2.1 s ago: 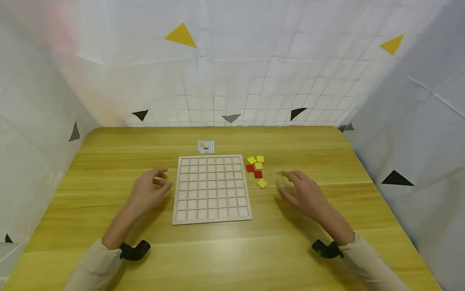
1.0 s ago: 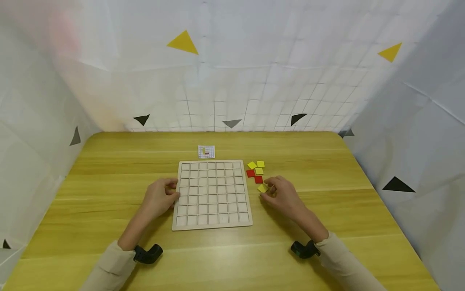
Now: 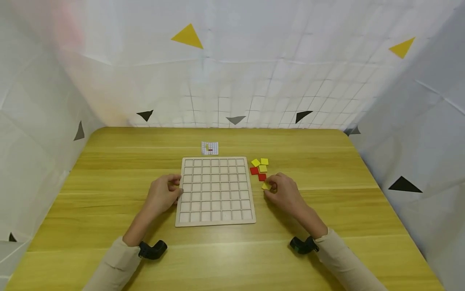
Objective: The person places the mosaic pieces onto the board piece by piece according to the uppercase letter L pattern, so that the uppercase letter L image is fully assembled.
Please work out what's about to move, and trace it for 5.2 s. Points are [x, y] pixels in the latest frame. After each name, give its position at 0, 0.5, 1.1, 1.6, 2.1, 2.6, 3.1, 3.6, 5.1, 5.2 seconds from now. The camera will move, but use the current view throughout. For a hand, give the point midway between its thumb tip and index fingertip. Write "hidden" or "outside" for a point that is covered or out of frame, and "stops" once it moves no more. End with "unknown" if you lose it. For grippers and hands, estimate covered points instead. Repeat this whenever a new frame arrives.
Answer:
yellow square tile: [266, 186] [266, 187] [262, 186] [255, 186] [247, 186] [237, 186] [226, 183] [218, 179] [206, 170] [206, 169]
right hand: [270, 188] [270, 188] [266, 188] [258, 189] [251, 188] [241, 187] [230, 184] [222, 180] [210, 169] [210, 169]

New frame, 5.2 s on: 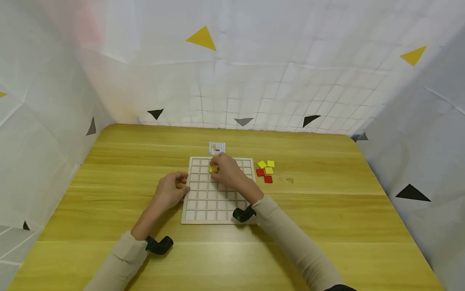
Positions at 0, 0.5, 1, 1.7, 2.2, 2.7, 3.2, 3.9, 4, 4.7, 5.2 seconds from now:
right hand: [217, 169] [216, 170] [215, 169] [222, 173] [232, 183] [248, 191] [263, 196] [280, 194] [282, 192] [286, 180] [284, 172]

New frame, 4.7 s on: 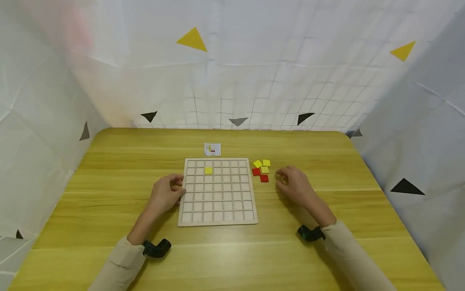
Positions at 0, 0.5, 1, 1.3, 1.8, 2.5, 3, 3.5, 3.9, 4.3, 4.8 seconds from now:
yellow square tile: [266, 162] [266, 162] [266, 162] [266, 162] [266, 163] [270, 161] [277, 165] [279, 171] [278, 177] [277, 183] [271, 190]
right hand: [282, 179] [280, 171] [276, 164] [274, 163] [271, 162] [272, 162] [281, 165] [283, 172] [281, 177] [280, 183] [274, 190]

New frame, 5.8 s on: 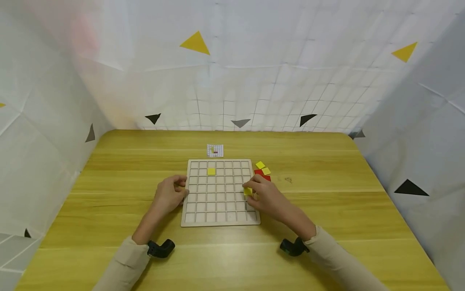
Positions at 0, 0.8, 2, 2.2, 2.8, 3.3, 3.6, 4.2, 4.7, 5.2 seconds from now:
yellow square tile: [248, 192] [230, 187] [214, 179] stops
right hand: [250, 192] [232, 188] [216, 180] [215, 180] [214, 180] [214, 181] [213, 181] [214, 181] [225, 187] [240, 193]

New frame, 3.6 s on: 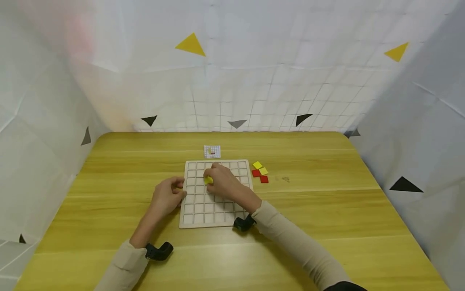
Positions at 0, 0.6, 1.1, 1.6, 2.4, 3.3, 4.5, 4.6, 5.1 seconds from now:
right hand: [211, 182] [212, 182] [222, 187] [238, 193] [261, 200] [279, 194] [278, 175] [277, 174] [273, 172]

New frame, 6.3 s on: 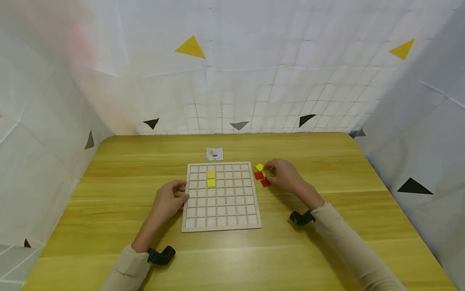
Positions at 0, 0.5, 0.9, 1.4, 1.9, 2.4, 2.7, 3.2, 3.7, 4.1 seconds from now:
yellow square tile: [266, 173] [267, 172] [267, 172] [272, 171] [279, 175] [284, 179] [285, 183] [285, 187] [285, 195] [282, 197]
right hand: [271, 173] [274, 173] [272, 173] [275, 173] [281, 176] [286, 179] [287, 184] [287, 189] [286, 196] [284, 199]

